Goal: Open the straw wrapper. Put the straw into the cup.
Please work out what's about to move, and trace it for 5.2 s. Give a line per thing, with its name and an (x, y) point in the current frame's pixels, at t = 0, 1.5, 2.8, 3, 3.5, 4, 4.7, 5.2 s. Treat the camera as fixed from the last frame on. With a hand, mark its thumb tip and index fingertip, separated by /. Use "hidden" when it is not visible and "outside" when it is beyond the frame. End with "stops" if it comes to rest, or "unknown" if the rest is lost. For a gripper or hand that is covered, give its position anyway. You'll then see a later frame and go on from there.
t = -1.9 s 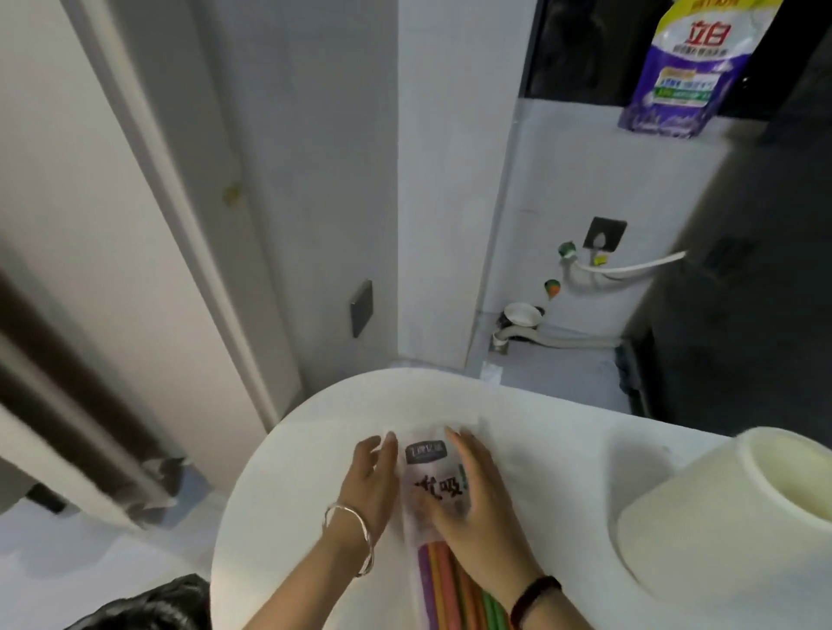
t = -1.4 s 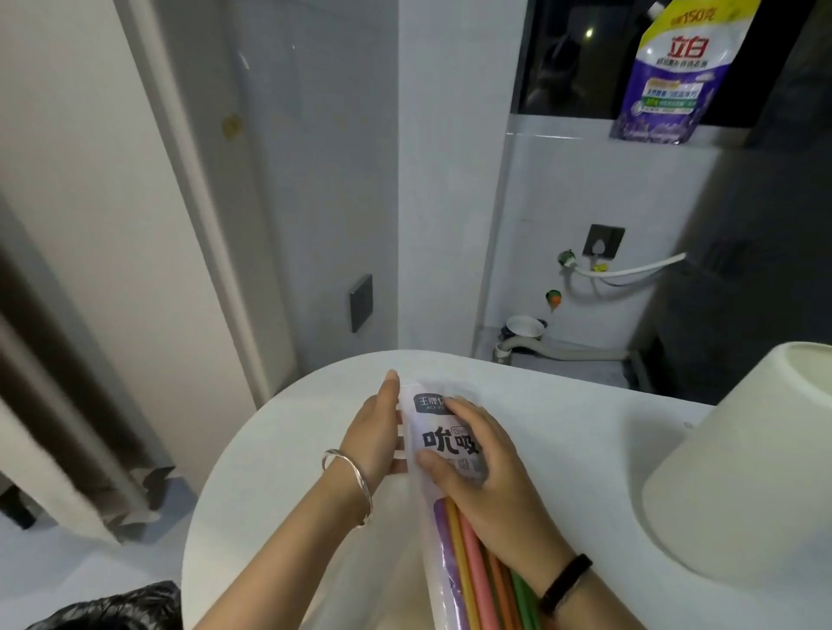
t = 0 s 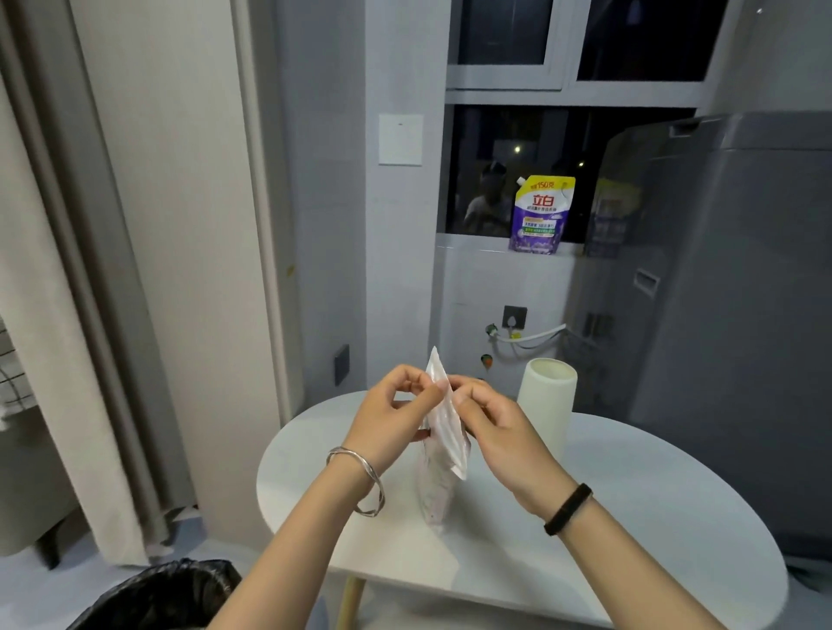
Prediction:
plastic straw package: (439, 442) (423, 410) (366, 368) (395, 359) (383, 369) (356, 415) (403, 414) (425, 379)
bunch of mostly orange and pink straws: hidden hidden hidden hidden hidden (400, 416) (534, 399) (694, 319)
left hand: (446, 379)/(435, 395) (414, 358)/(424, 394) (486, 423)/(457, 390) (499, 411)/(465, 384) (471, 416)/(442, 404) (439, 408)/(420, 406) (475, 389)/(475, 394) (489, 345)/(481, 358)
right hand: (452, 392)/(434, 412) (441, 350)/(440, 369) (505, 402)/(480, 390) (492, 410)/(471, 401) (486, 418)/(467, 415) (526, 410)/(512, 428) (532, 375)/(524, 389) (688, 293)/(691, 317)

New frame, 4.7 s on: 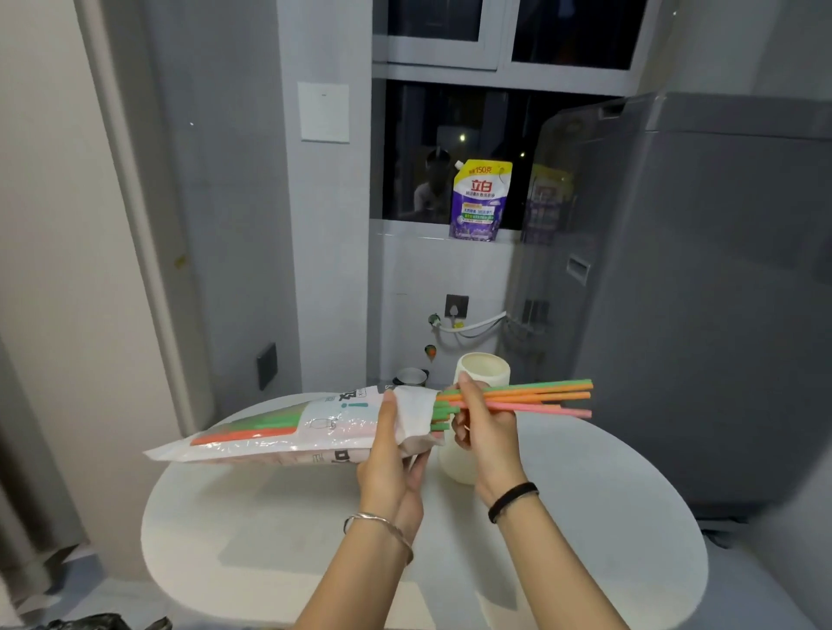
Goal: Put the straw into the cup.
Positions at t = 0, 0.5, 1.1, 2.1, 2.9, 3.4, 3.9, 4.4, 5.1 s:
plastic straw package: (306, 433) (334, 389) (319, 398) (283, 411) (251, 446) (270, 440) (297, 431) (320, 428) (297, 426)
bunch of mostly orange and pink straws: (465, 399) (624, 306) (526, 328) (489, 374) (500, 367) stops
bunch of green, orange and yellow straws: hidden hidden hidden hidden (336, 424) (427, 403) (536, 344) (613, 278) (565, 266)
left hand: (398, 394)/(400, 397) (414, 342)/(408, 356) (401, 358)/(392, 367) (370, 376)/(362, 380) (348, 402)/(348, 409) (364, 397)/(363, 403) (372, 379)/(377, 388) (393, 380)/(392, 388) (378, 379)/(381, 384)
right hand: (460, 375)/(451, 391) (619, 278)/(622, 305) (523, 302)/(529, 332) (494, 337)/(505, 321) (454, 391)/(452, 397) (441, 376)/(437, 393) (518, 322)/(513, 331) (595, 258)/(585, 268) (537, 264)/(534, 285)

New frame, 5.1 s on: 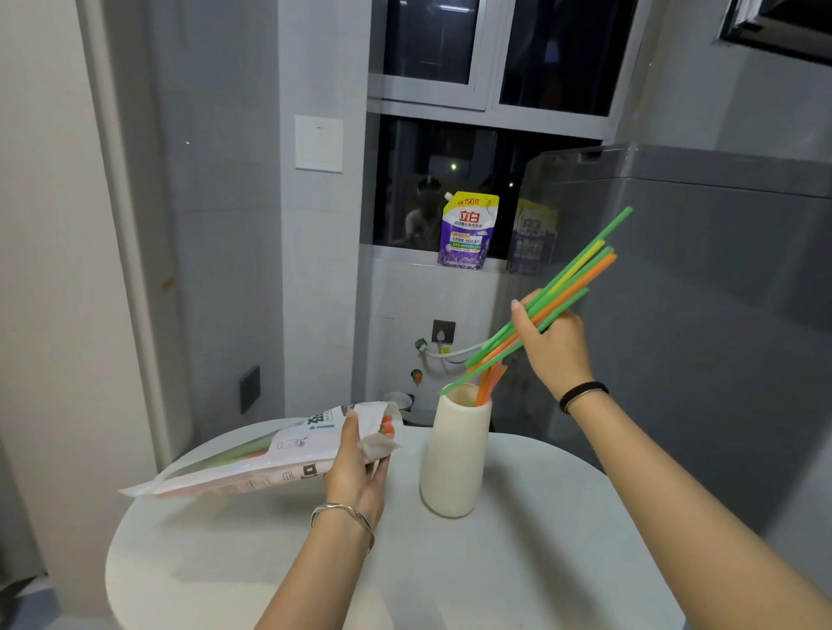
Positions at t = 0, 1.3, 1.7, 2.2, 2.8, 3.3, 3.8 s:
plastic straw package: (276, 457) (280, 452) (245, 430) (277, 419) (239, 476) (241, 484) (260, 471)
bunch of green, orange and yellow straws: (541, 307) (464, 400) stops
bunch of green, red, blue and pink straws: hidden hidden hidden hidden (313, 467) (364, 454) (414, 431)
left hand: (360, 410)/(362, 415) (363, 410)/(364, 416) (363, 416)/(349, 409) (397, 440)/(382, 421) (332, 434)/(334, 435) (326, 433)/(332, 434) (347, 427)/(347, 428)
right hand: (516, 303)/(512, 322) (473, 349)/(493, 317) (431, 413)/(421, 411) (423, 428)/(413, 411) (430, 429)/(425, 437) (444, 418)/(446, 427) (415, 402)/(414, 409)

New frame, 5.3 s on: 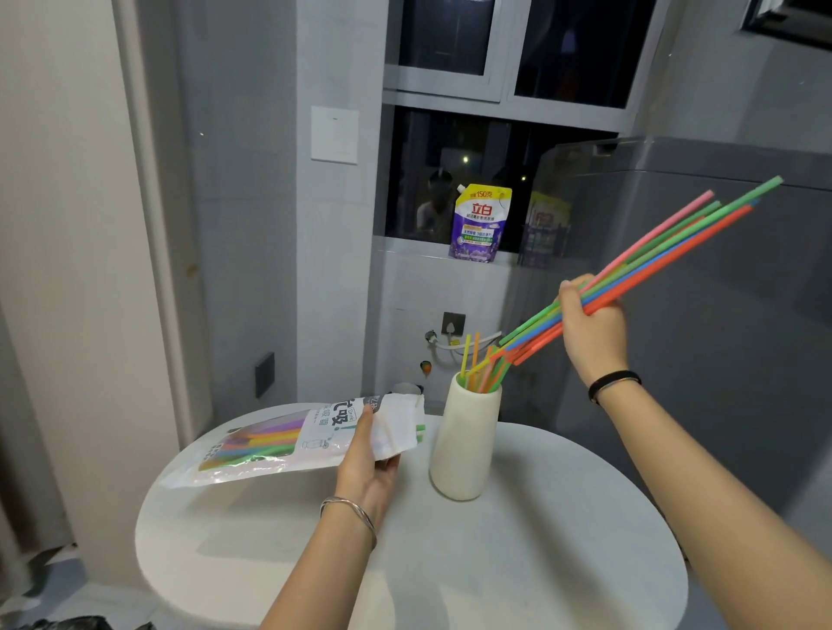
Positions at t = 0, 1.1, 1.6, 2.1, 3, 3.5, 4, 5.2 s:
plastic straw package: (296, 439) (311, 439) (308, 438) (304, 441) (295, 433) (332, 373) (296, 399) (296, 440)
bunch of green, red, blue and pink straws: (630, 270) (510, 322) (482, 385) stops
bunch of mostly yellow straws: hidden hidden hidden hidden hidden hidden (340, 410) (425, 438)
left hand: (376, 404)/(370, 405) (380, 408)/(373, 412) (377, 407)/(374, 410) (377, 410)/(372, 413) (371, 406)/(369, 404) (420, 420)/(401, 410) (385, 414)/(366, 409) (371, 423)/(370, 421)
right hand: (567, 280)/(561, 297) (475, 331)/(485, 326) (508, 291)/(502, 296) (454, 360)/(514, 332) (494, 345)/(512, 332) (450, 434)/(417, 424) (441, 435)/(433, 441) (450, 412)/(435, 422)

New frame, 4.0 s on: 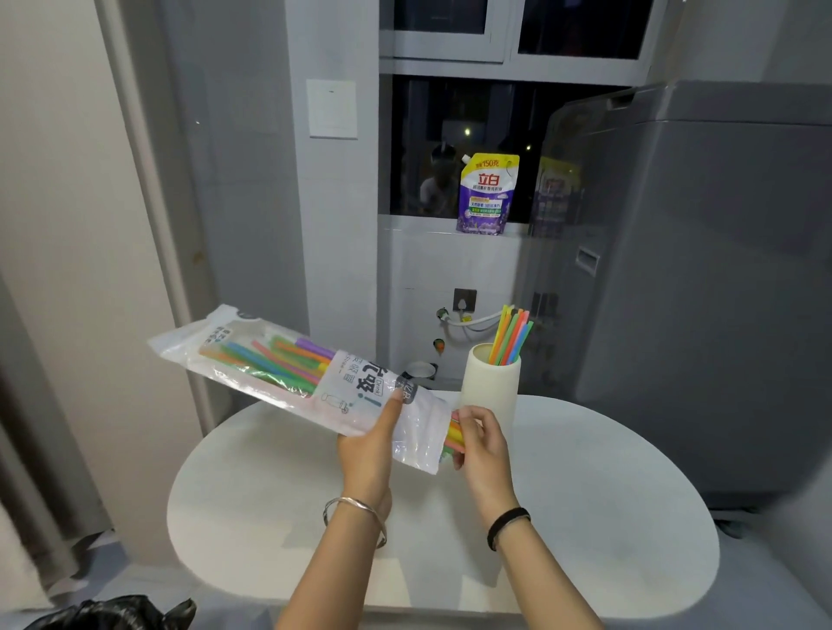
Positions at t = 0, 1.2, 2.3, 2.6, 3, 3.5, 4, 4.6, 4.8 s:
plastic straw package: (312, 381) (316, 421) (326, 402) (325, 404) (321, 401) (315, 397) (318, 330) (279, 399) (284, 417)
bunch of mostly yellow straws: (358, 390) (445, 414) (600, 268) (557, 273) (509, 332) (496, 358) stops
bunch of purple and pink straws: hidden hidden hidden hidden hidden hidden (354, 339) (379, 393) (396, 402)
left hand: (403, 391)/(384, 387) (390, 401)/(388, 400) (392, 376)/(387, 376) (389, 377)/(388, 377) (387, 375)/(385, 376) (388, 373)/(377, 371) (415, 375)/(395, 368) (370, 384)/(363, 387) (361, 394)/(362, 393)
right hand: (461, 410)/(453, 416) (470, 386)/(455, 396) (609, 230)/(582, 257) (553, 238)/(540, 271) (493, 297)/(506, 308) (502, 295)/(500, 289) (463, 404)/(432, 400) (465, 394)/(457, 399) (472, 382)/(472, 393)

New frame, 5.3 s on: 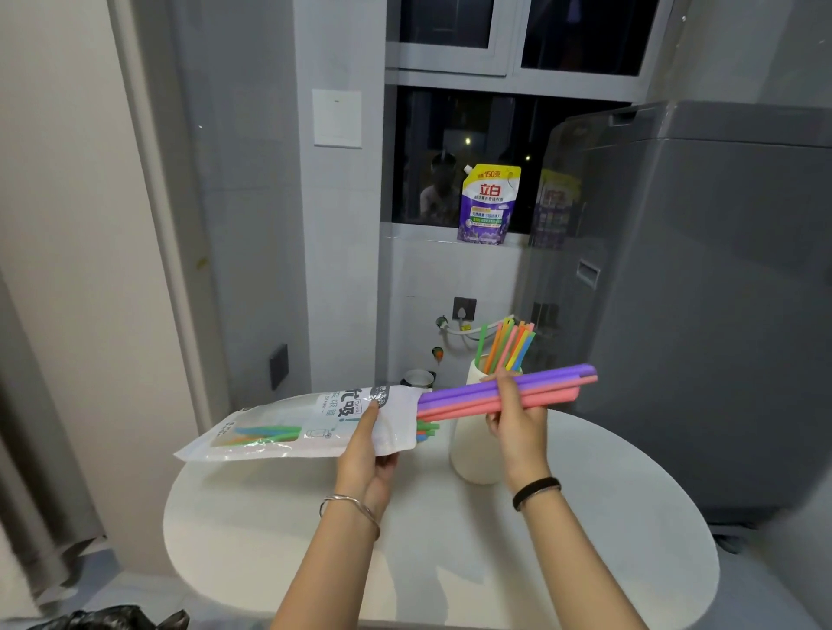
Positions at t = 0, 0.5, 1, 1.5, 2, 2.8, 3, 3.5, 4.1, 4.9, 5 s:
plastic straw package: (306, 423) (329, 421) (326, 420) (319, 416) (318, 417) (322, 362) (346, 355) (311, 378) (294, 426) (302, 435) (306, 435)
bunch of purple and pink straws: (486, 396) (577, 306) (542, 299) (501, 361) (493, 370) hidden hidden hidden hidden hidden hidden
bunch of green and pink straws: hidden hidden hidden hidden hidden hidden hidden (340, 398) (385, 433) (560, 372) (593, 339)
left hand: (381, 402)/(383, 403) (400, 400)/(397, 402) (400, 399)/(395, 401) (394, 396)/(390, 396) (394, 399)/(389, 400) (415, 393)/(396, 390) (427, 399)/(408, 396) (404, 399)/(384, 394) (380, 409)/(368, 406) stops
right hand: (499, 370)/(488, 380) (581, 276)/(565, 292) (537, 268)/(531, 299) (488, 311)/(505, 306) (479, 329)/(500, 290) (458, 424)/(427, 419) (438, 425)/(423, 417) (436, 455)/(430, 449) (436, 422)/(428, 434) (553, 344)/(532, 374) (590, 311)/(560, 337)

